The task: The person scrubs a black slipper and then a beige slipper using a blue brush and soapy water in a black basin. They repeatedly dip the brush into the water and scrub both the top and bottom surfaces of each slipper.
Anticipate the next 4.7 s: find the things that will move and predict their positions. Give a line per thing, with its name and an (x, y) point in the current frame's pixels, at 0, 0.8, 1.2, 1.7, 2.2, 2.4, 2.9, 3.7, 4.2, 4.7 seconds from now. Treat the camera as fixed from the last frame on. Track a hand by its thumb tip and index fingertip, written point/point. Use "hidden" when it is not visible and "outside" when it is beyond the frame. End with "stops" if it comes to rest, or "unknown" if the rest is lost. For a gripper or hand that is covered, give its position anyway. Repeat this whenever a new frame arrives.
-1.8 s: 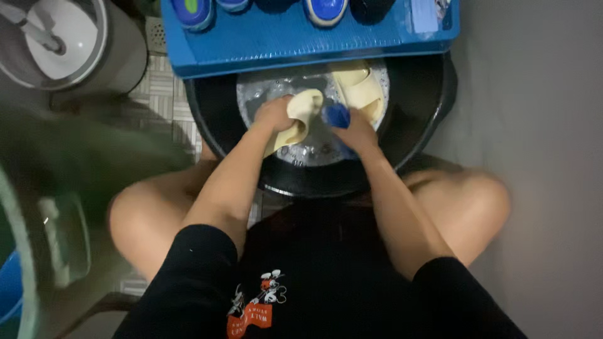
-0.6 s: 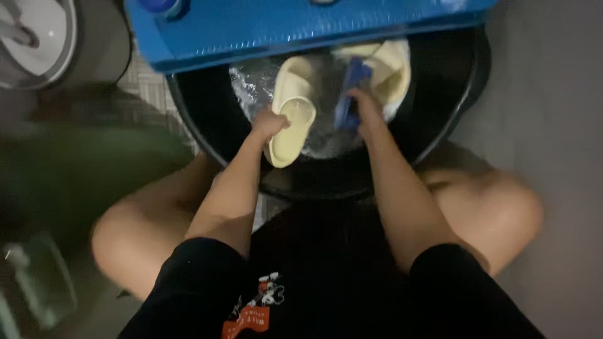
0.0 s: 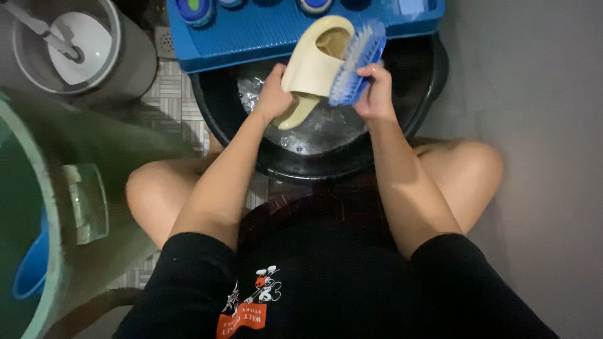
beige slipper: (313, 72) (280, 42) (292, 43) (303, 77) (304, 84) (287, 73) (268, 82) (269, 88) (254, 83) (277, 56)
blue scrub brush: (358, 62) outside outside (319, 8) (326, 9) (329, 23) (267, 35) (267, 43) (327, 55) (326, 53)
left hand: (299, 93)/(292, 69) (270, 42)/(267, 17) (277, 51)/(272, 20) (296, 78)/(292, 25) (295, 101)/(284, 11) (261, 64)/(280, 34) (251, 78)/outside (246, 74)/(261, 11) (192, 59)/outside (258, 36)/(248, 9)
right hand: (363, 69)/(352, 50) (310, 1)/outside outside outside outside (312, 16)/outside (271, 77)/(276, 28) (280, 83)/(272, 23) (322, 72)/(310, 38) (298, 85)/(313, 40)

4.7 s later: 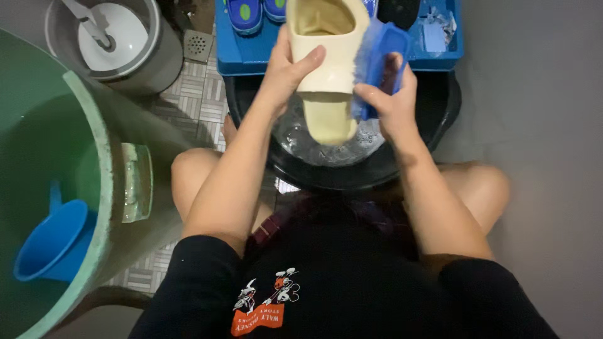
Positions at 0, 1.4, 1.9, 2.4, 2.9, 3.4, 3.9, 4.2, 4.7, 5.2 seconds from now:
beige slipper: (328, 68) (343, 101) (343, 112) (351, 104) (341, 102) (343, 91) (345, 90) (350, 90) (333, 83) (323, 55)
blue scrub brush: (379, 68) (397, 34) (395, 39) (407, 36) (425, 13) (412, 27) (402, 29) (402, 19) (408, 12) (379, 68)
left hand: (317, 48)/(306, 26) (344, 77)/(333, 54) (346, 81)/(337, 55) (350, 77)/(338, 47) (341, 74)/(330, 53) (343, 67)/(327, 38) (343, 69)/(331, 36) (346, 69)/(332, 35) (333, 59)/(314, 33) (290, 52)/(299, 18)
right hand: (351, 93)/(366, 57) (379, 35)/(412, 17) (370, 43)/(426, 23) (382, 29)/(438, 10) outside (386, 8)/outside (381, 11)/outside outside outside (389, 61)/(365, 56)

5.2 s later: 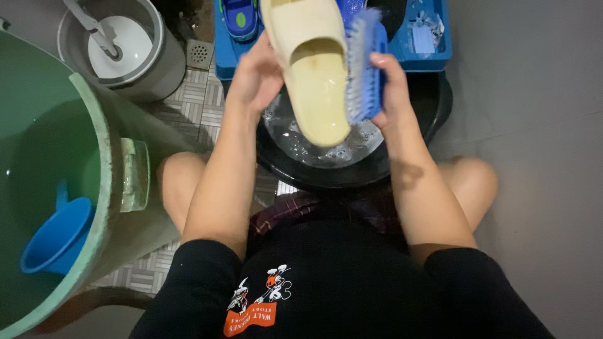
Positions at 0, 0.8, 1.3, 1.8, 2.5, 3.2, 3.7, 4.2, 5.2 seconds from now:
beige slipper: (311, 55) (316, 56) (300, 42) (320, 66) (310, 74) (306, 78) (309, 85) (284, 66) (284, 64)
blue scrub brush: (366, 66) (365, 75) (322, 79) (332, 58) (347, 26) (362, 39) (352, 31) (332, 111) (323, 124)
left hand: (279, 51)/(289, 21) (312, 92)/(313, 52) (306, 92)/(288, 21) (310, 116)/(310, 54) (308, 80)/(284, 42) (292, 71)/(285, 42) (296, 87)/(298, 59) (273, 66)/(289, 61) (265, 65)/(276, 52)
right hand: (373, 59)/(352, 55) (364, 66)/(369, 53) (308, 96)/(328, 54) unknown

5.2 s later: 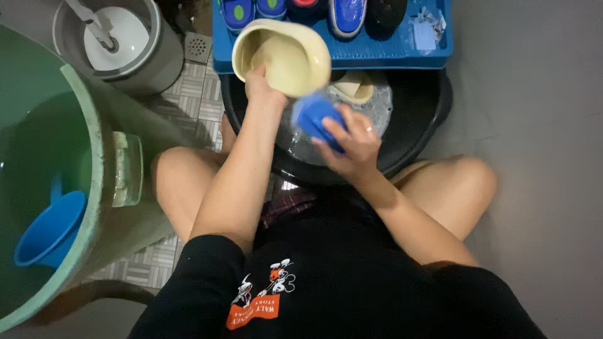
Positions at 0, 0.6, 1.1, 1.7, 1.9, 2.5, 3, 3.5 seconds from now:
beige slipper: (283, 58) (279, 59) (276, 59) (299, 52) (291, 50) (283, 57) (294, 56) (288, 67)
blue scrub brush: (319, 121) (314, 126) (324, 120) (348, 40) (339, 61) (359, 82) (351, 50) (352, 105)
left hand: (263, 59)/(275, 47) (258, 64)/(266, 51) (257, 61)/(262, 49) (283, 55)/(250, 28) (276, 55)/(247, 29) (260, 54)/(262, 47) (279, 57)/(252, 33) (264, 67)/(264, 59)
right hand: (315, 132)/(332, 110) (310, 137)/(329, 109) (313, 132)/(337, 97) (332, 45)/(358, 3) (327, 74)/(360, 24) (337, 97)/(374, 59) (341, 60)/(365, 18) (335, 117)/(368, 92)

